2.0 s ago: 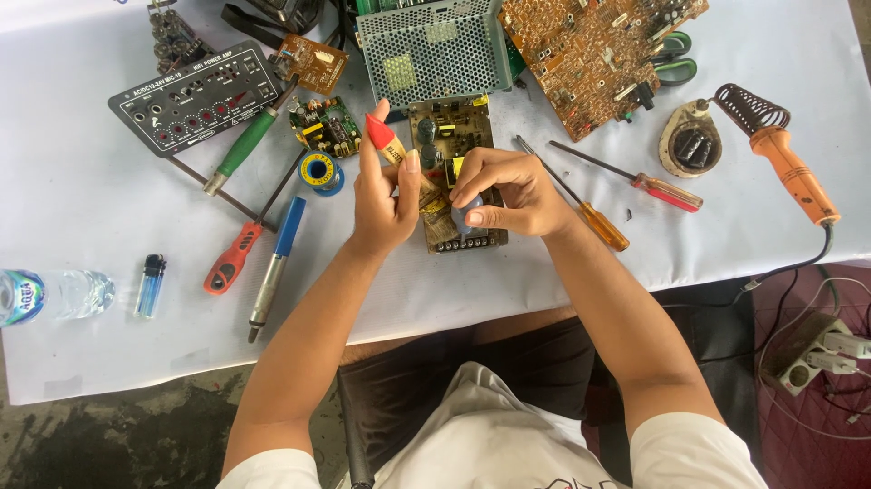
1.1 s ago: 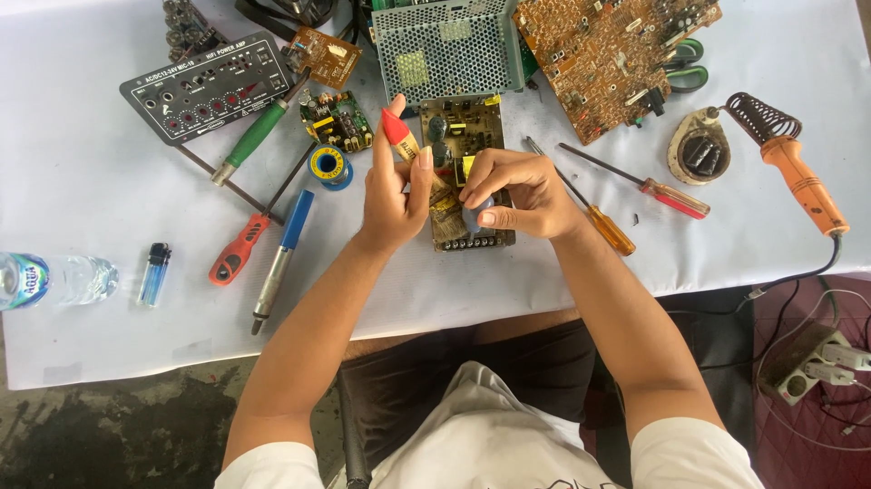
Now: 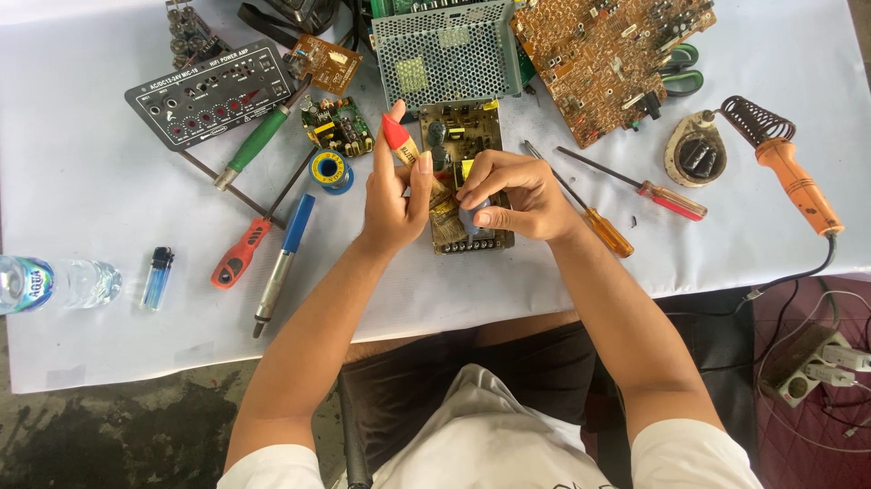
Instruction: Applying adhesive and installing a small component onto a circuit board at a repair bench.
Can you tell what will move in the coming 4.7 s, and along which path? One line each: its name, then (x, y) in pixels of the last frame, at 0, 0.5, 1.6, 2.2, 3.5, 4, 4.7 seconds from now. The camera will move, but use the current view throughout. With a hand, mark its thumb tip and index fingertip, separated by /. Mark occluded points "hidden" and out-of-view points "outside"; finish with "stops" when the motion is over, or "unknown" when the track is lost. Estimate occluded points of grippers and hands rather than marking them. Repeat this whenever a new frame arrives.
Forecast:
left hand: (425, 159)/(403, 107) (425, 160)/(403, 106) (424, 160)/(401, 107) (442, 174)/(421, 113) (425, 157)/(407, 102) stops
right hand: (469, 220)/(467, 209) (479, 249)/(468, 225) (474, 224)/(464, 204) (483, 209)/(478, 190) (468, 253)/(457, 219) (470, 246)/(460, 222) (469, 237)/(455, 217)

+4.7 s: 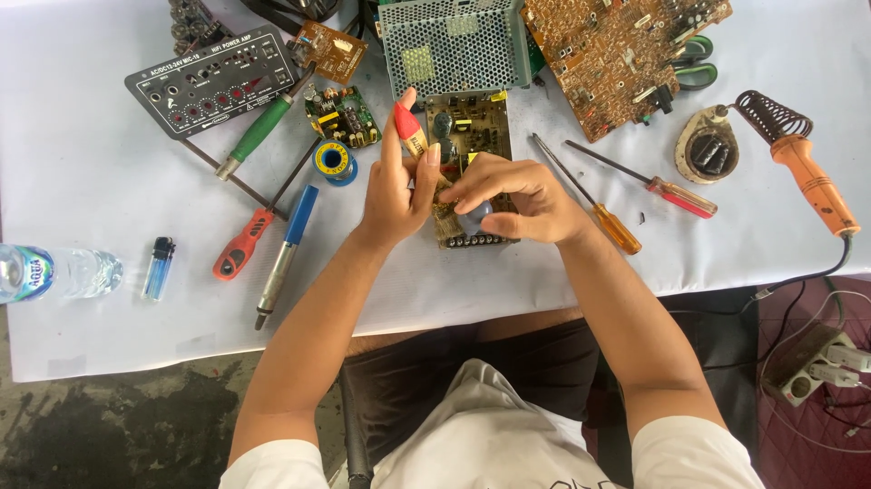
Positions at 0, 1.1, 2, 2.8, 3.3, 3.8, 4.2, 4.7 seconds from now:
left hand: (436, 150)/(414, 88) (434, 148)/(411, 87) (433, 150)/(412, 91) (438, 158)/(421, 97) (418, 150)/(396, 95) stops
right hand: (475, 231)/(460, 211) (473, 239)/(460, 213) (471, 231)/(456, 207) (473, 239)/(460, 211) (451, 235)/(443, 196) (479, 240)/(475, 201) (464, 243)/(476, 220) (470, 253)/(472, 226)

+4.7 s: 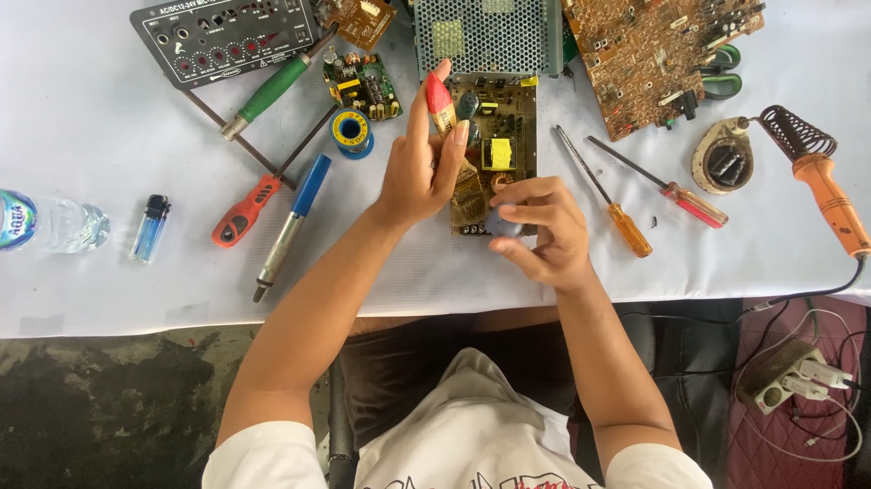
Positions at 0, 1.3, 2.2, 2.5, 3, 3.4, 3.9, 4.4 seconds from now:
wooden paintbrush with red handle tip: (450, 143) (452, 143) (472, 160) (448, 145) stops
screwdriver with blue-grey handle: (504, 221) (501, 218) (534, 203) (509, 211) (503, 210) (496, 212) (494, 224) (504, 218)
left hand: (463, 131)/(446, 69) (463, 132)/(446, 68) (484, 154)/(477, 93) (456, 132)/(439, 70) stops
right hand: (500, 243)/(506, 215) (508, 241)/(512, 221) (535, 217)/(559, 203) (505, 227)/(529, 211) (495, 228)/(518, 211) (506, 230)/(510, 216) (504, 241)/(497, 223) (496, 235)/(520, 211)

